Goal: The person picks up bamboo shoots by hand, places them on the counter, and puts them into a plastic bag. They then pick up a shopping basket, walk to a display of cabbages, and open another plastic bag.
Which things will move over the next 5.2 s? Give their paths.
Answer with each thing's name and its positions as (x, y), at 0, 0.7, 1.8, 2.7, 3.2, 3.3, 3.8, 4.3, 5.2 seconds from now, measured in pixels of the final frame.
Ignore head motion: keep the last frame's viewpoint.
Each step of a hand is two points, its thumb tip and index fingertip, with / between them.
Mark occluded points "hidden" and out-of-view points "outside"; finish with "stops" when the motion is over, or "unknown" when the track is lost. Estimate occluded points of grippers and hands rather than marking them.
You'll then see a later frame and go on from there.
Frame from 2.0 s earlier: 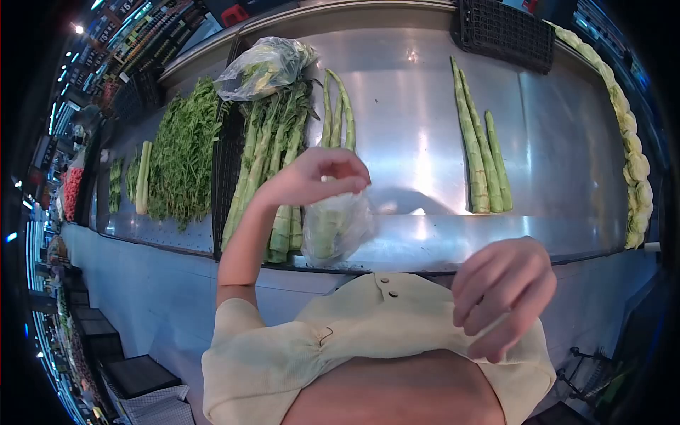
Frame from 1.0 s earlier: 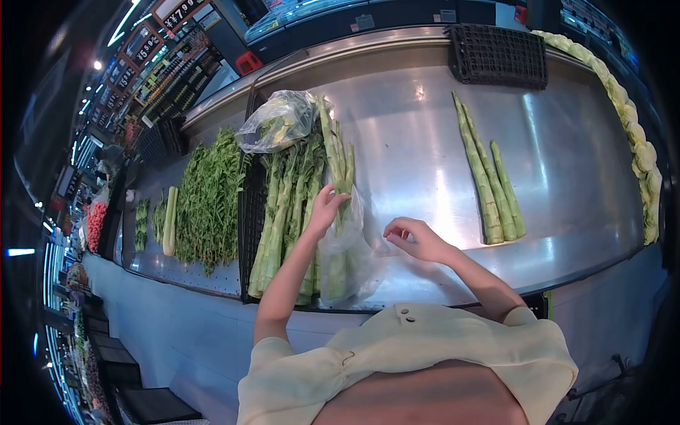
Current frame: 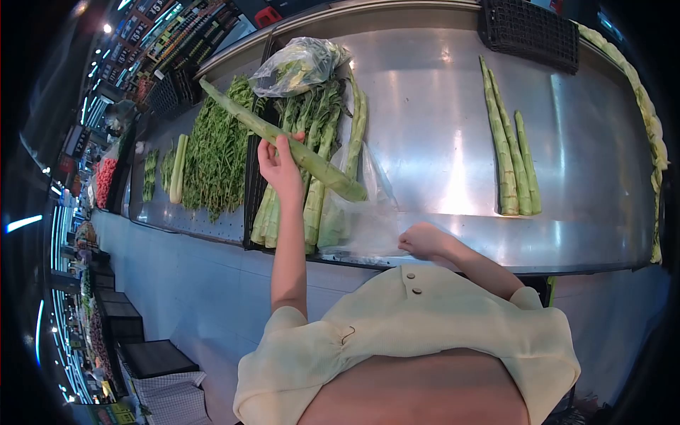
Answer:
long straight bamboo shoot: (289, 146) (319, 116) (352, 128) (455, 170) (483, 143) (487, 140) (495, 142) stops
thin clear plastic bag: (363, 221) (380, 205) stops
left hand: (284, 137)/(278, 132) (311, 122)/(317, 89) (390, 184)/(401, 118) (470, 181)/(457, 181) (495, 154)/(481, 151) (498, 148)/(486, 146) (506, 158)/(492, 140) (504, 176)/(489, 157) (500, 171)/(492, 152)
right hand: (401, 247)/(408, 247) (408, 222)/(426, 186) (421, 277)/(404, 255) (452, 232)/(456, 232) (489, 212)/(508, 205) (488, 211)/(508, 203) (498, 213)/(514, 209) (493, 212)/(515, 211) (493, 211)/(513, 208)

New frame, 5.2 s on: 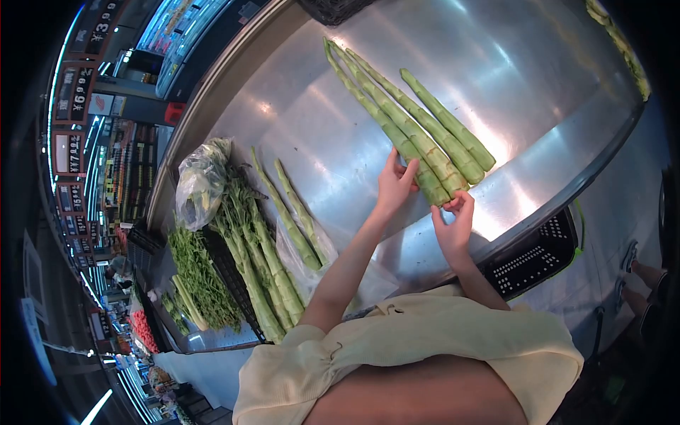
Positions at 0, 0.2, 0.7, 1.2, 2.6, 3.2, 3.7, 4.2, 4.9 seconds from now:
blunt-tipped bamboo shoot: (304, 216) (304, 216) (304, 216) (310, 227) (221, 301) (234, 302) (241, 316) (268, 290) (370, 186)
thin clear plastic bag: (329, 268) (329, 268) (329, 268) (329, 268) (316, 290) (327, 286) (341, 278) (357, 271) (357, 271)
left hand: (416, 162)/(398, 144) (419, 164)/(401, 147) (404, 173)/(394, 161) (309, 237)/(300, 234) (274, 329)/(253, 328) (266, 313)/(243, 314) (245, 322)/(235, 324) (247, 310)/(241, 304) (358, 175)/(344, 170)
right hand: (434, 209)/(454, 192) (435, 209)/(460, 189) (433, 208)/(456, 191) (400, 234)/(407, 234) (316, 323)/(296, 310) (334, 315)/(346, 307) (357, 297)/(372, 291) (366, 272)/(350, 264) (425, 243)/(412, 240)

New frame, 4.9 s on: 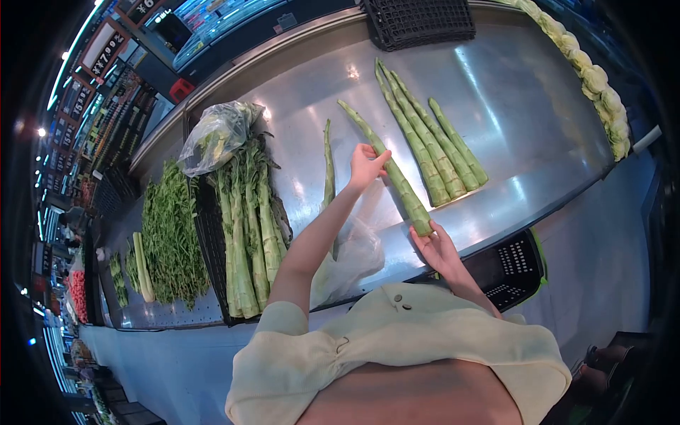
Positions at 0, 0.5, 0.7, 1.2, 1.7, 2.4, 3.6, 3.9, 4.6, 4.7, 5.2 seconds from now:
blunt-tipped bamboo shoot: (392, 170) (396, 151) (398, 147) stops
bamboo shoot with curved tip: (329, 186) (329, 186) (329, 186) (329, 186) (329, 186) (329, 186) (328, 196) (328, 194) (284, 182) (258, 197) (199, 304)
thin clear plastic bag: (348, 258) (348, 258) (348, 258) (348, 258) (348, 258) (348, 258) (348, 258) (348, 258) (342, 267) (345, 266) (333, 275)
left hand: (390, 153)/(375, 151) (397, 147)/(384, 132) (403, 146)/(387, 127) (410, 145)/(395, 125) (410, 141)/(395, 126) (410, 148)/(394, 132) (336, 212)/(323, 205) (338, 216)/(322, 207) (315, 232)/(306, 218) (311, 245)/(304, 232) (249, 306)/(234, 271)
right hand: (432, 223)/(418, 222) (433, 196)/(408, 215) (430, 195)/(407, 216) (435, 194)/(416, 212) (425, 199)/(419, 213) (420, 201)/(412, 215) (409, 207)/(412, 228) (395, 221)/(401, 230) (353, 264)/(347, 243) (348, 270)/(339, 237) (348, 288)/(335, 261)

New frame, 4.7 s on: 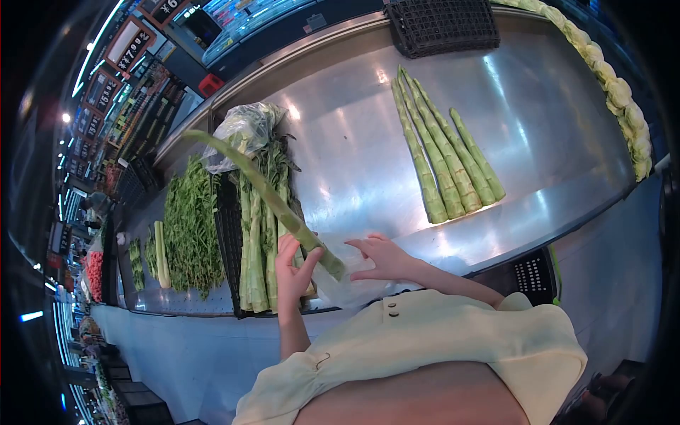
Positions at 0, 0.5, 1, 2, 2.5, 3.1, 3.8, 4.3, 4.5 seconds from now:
bamboo shoot with curved tip: (273, 200) (206, 296) (253, 251) (400, 161) (403, 161) stops
thin clear plastic bag: (356, 271) (342, 279) (363, 258) stops
left hand: (319, 250)/(313, 237) (250, 302)/(240, 269) (221, 237)/(231, 221) (405, 156)/(394, 147) (408, 160)/(394, 142) (407, 160)/(388, 140) (417, 177)/(408, 157) (420, 184)/(403, 166) (420, 185)/(406, 168)
right hand: (355, 276)/(349, 244) (354, 293)/(344, 266) (359, 272)/(345, 250) (421, 234)/(427, 229) (424, 230)/(430, 230) (427, 226)/(431, 225) (425, 224)/(429, 225) (431, 225)/(437, 226) (434, 223)/(436, 225)

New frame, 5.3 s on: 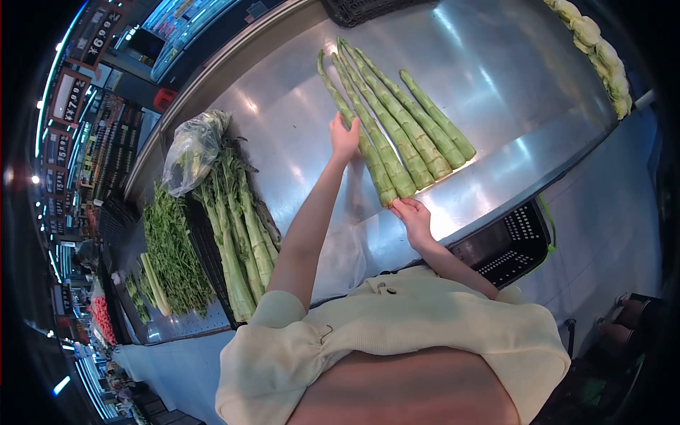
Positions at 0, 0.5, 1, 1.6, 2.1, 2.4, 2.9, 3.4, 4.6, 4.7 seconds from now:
left hand: (357, 120)/(337, 111) (359, 121)/(343, 109) (362, 126)/(348, 119) (361, 127)/(347, 123) (361, 111)/(347, 98) (353, 113)/(347, 99) (354, 117)/(349, 102) (343, 129)/(350, 109) stops

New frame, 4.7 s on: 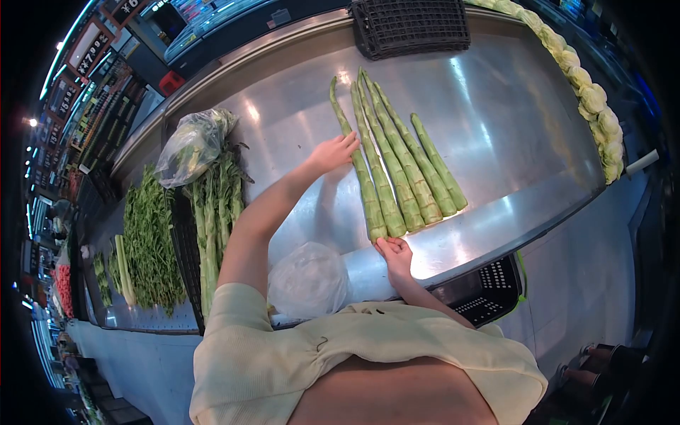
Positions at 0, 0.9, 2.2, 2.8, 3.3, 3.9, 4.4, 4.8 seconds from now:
thin clear plastic bag: (308, 280) (308, 280) (308, 280) (308, 280) (310, 285) (366, 275) (370, 284) (353, 309)
left hand: (349, 161)/(357, 140) (354, 160)/(358, 135) (353, 162)/(371, 139) (355, 235)/(361, 220) (288, 324)/(271, 292) (350, 315)/(348, 297) (363, 326)/(346, 305) (346, 328)/(337, 324)
right hand: (381, 241)/(387, 239) (380, 240)/(388, 238) (379, 240)/(388, 239) (381, 238)/(389, 238) (365, 259)/(363, 258) (337, 278)/(318, 271) (347, 294)/(341, 280) (330, 329)/(326, 314)

